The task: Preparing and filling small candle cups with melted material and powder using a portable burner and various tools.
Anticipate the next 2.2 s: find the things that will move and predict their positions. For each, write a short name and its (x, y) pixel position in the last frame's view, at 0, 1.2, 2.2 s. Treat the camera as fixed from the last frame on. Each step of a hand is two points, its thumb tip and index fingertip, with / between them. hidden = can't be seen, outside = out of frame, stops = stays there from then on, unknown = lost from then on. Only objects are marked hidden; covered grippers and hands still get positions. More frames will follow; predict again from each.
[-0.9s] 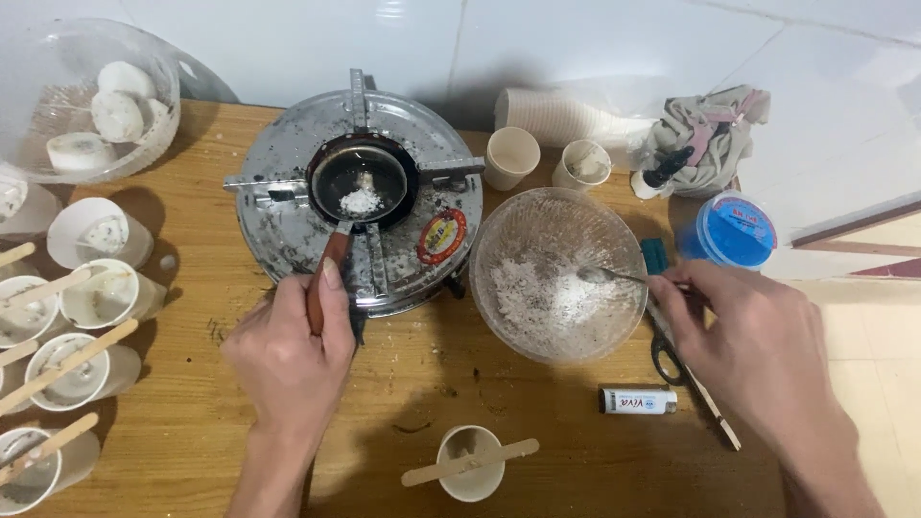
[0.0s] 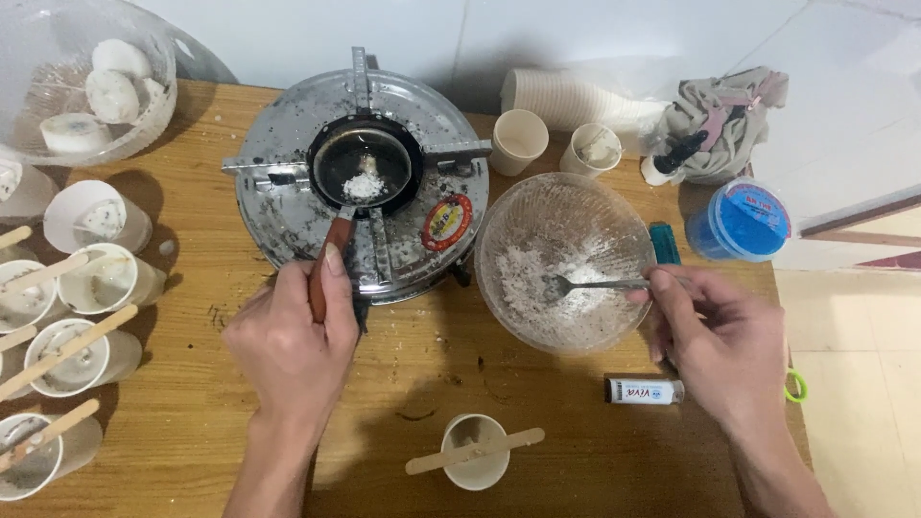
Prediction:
small metal spoon: (602, 285) (542, 242) (554, 200)
right hand: (654, 270)/(632, 283) (568, 201)/(562, 206) (596, 141)/(586, 165)

